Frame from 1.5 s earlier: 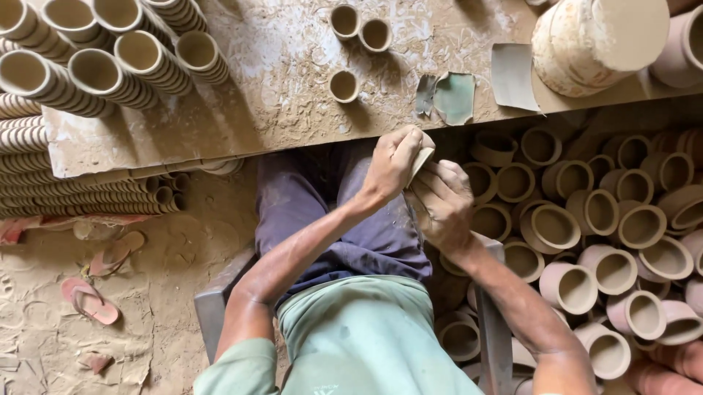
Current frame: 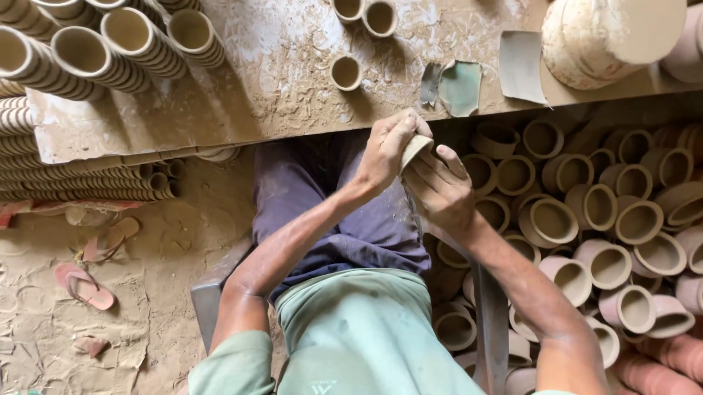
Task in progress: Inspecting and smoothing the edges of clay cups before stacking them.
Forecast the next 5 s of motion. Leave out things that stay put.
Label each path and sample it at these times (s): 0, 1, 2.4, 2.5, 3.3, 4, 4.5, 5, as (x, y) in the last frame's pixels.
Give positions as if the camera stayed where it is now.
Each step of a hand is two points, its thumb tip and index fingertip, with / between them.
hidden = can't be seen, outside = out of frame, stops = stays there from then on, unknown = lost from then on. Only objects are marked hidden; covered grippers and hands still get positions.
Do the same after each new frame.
small clay cup: (414, 151) (412, 171) (398, 141) (411, 152) (441, 187) (444, 199) (443, 156) (435, 168)
small grey sandpaper scrap: hidden (430, 181) (517, 167) (516, 169) (479, 199) (450, 223) (447, 205) (445, 190)
left hand: (409, 118)/(423, 138) (426, 170)/(436, 152) (386, 102)/(408, 115) (405, 119)/(426, 140) (432, 156)/(448, 182) (449, 178)/(452, 172) (446, 126)/(446, 145) (463, 166)/(452, 146)
right hand: (404, 172)/(401, 160) (443, 173)/(416, 173) (536, 176)/(520, 160) (535, 182)/(518, 162) (436, 212)/(429, 201) (459, 205)/(439, 209) (473, 180)/(464, 168) (468, 173)/(453, 161)

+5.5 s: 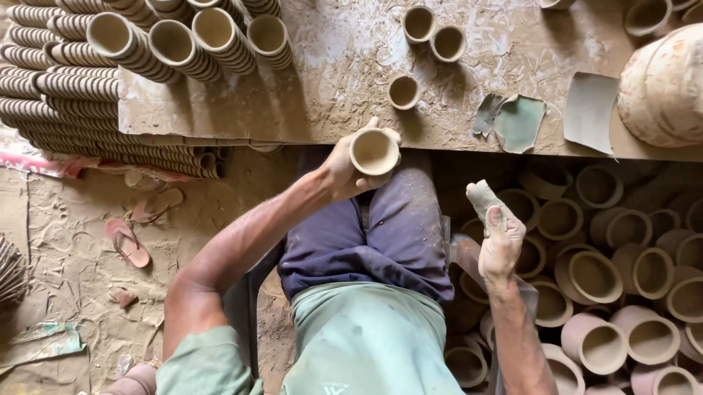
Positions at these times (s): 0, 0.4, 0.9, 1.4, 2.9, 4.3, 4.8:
small clay cup: (373, 153) (393, 179) (389, 209) (295, 46) (263, 23) stops
small clay cup: (447, 44) (447, 44) (447, 44) (447, 44) (447, 44) (515, 80) (500, 146)
small grey sandpaper scrap: (483, 200) (484, 196) (495, 196) (499, 198) (496, 202) (497, 182) (497, 192)
left hand: (375, 117)/(399, 143) (370, 141)/(407, 170) (388, 177)/(409, 221) (310, 61)/(296, 66) (425, 191)/(427, 181) (458, 94)/(469, 101) (451, 145)/(469, 150)
right hand: (497, 208)/(484, 189) (493, 203)/(480, 186) (502, 202)/(490, 184) (507, 203)/(494, 186) (509, 208)/(496, 188) (501, 189)/(483, 176) (504, 199)/(491, 184)

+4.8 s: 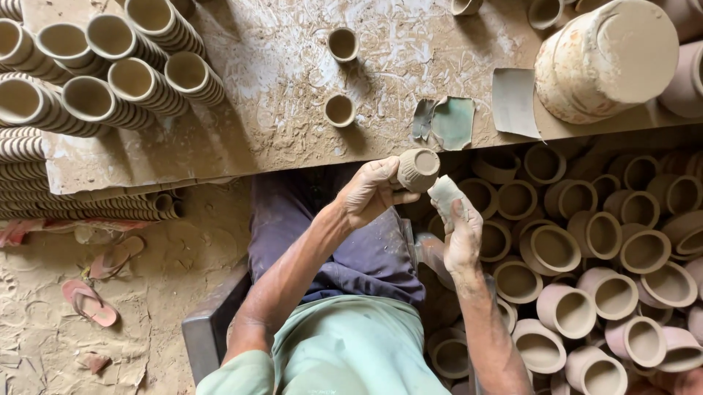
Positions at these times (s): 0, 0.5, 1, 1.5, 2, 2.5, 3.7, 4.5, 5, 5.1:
small clay cup: (417, 170) (421, 179) (414, 189) (391, 189) (376, 195) (382, 198) (376, 196) (403, 213) (397, 212) (396, 211)
small grey sandpaper scrap: (446, 197) (443, 199) (424, 201) (421, 148) (388, 113) stops
rounded green-backed sandpaper piece: (453, 123) (453, 123) (453, 123) (453, 123) (453, 123) (446, 123) (473, 117) (428, 195) stops
left hand: (393, 161)/(412, 162) (407, 194)/(415, 186) (407, 202)/(413, 194) (378, 190)/(399, 186) (362, 197)/(385, 192) (360, 195)/(388, 189) (357, 196)/(387, 187) (413, 236)/(402, 207) (411, 233)/(395, 182) (412, 232)/(394, 180)
right hand: (456, 201)/(443, 187) (458, 200)/(447, 180) (437, 204)/(437, 175) (437, 145)/(439, 130) (398, 115)/(415, 83) (430, 159)/(451, 117) (475, 132)/(461, 141) (449, 211)/(422, 190) (441, 211)/(422, 189) (442, 212)/(425, 190)

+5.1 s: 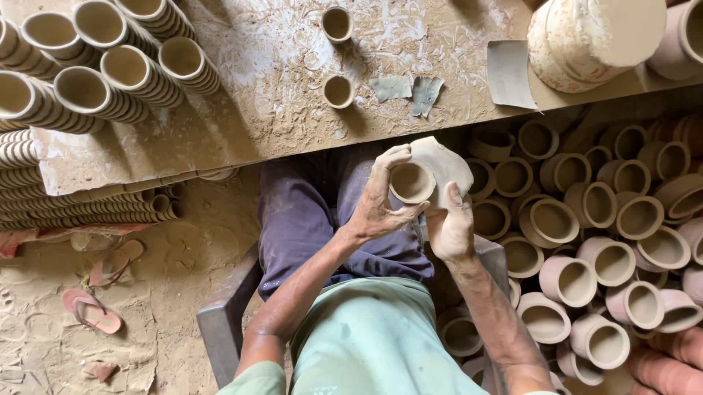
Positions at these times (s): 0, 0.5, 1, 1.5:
small clay cup: (412, 182) (401, 180) (429, 184) (420, 187)
left hand: (425, 206)/(407, 154) (417, 210)/(395, 151) (445, 203)/(429, 159) (413, 159)/(424, 174)
right hand: (455, 183)/(434, 164) (472, 182)/(461, 165) (465, 196)/(435, 163) (424, 203)/(435, 150)

